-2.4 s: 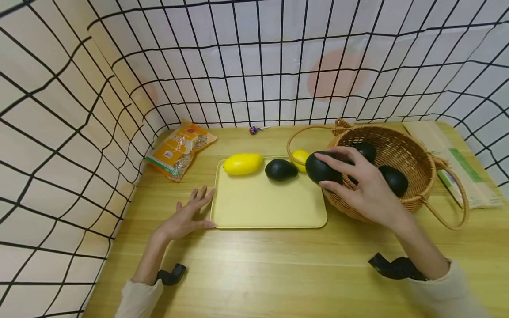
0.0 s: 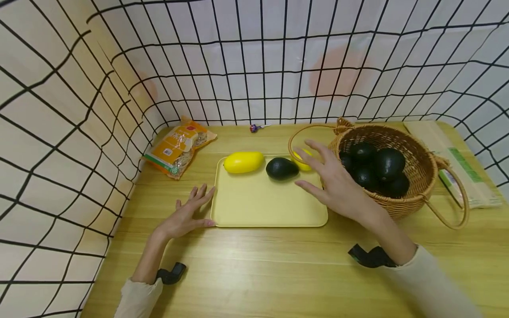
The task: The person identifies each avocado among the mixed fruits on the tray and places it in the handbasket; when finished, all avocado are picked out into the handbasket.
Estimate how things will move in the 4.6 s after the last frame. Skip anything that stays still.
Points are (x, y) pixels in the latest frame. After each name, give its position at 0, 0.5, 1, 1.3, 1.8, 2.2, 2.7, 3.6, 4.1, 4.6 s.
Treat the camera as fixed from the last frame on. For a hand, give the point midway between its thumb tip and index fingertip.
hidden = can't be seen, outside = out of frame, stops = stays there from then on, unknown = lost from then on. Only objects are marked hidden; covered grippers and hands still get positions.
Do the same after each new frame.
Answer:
dark green avocado: (282, 169) (282, 169) (282, 169) (278, 168) (279, 168) (278, 168) (269, 182) (357, 154) (383, 162) (387, 168)
right hand: (299, 166) (268, 173) (270, 170) (271, 169) (274, 170) (273, 172) (264, 186) (350, 156) (372, 158) (372, 159)

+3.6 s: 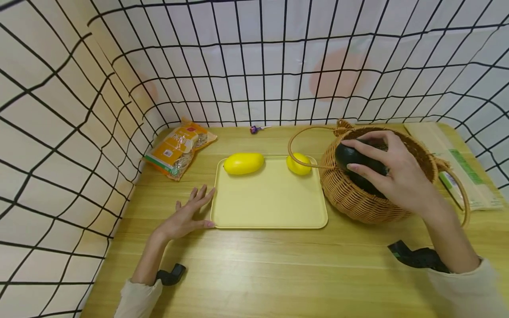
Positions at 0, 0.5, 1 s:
dark green avocado: (356, 156) (383, 164) (387, 170)
right hand: (350, 158) (371, 159) (372, 161)

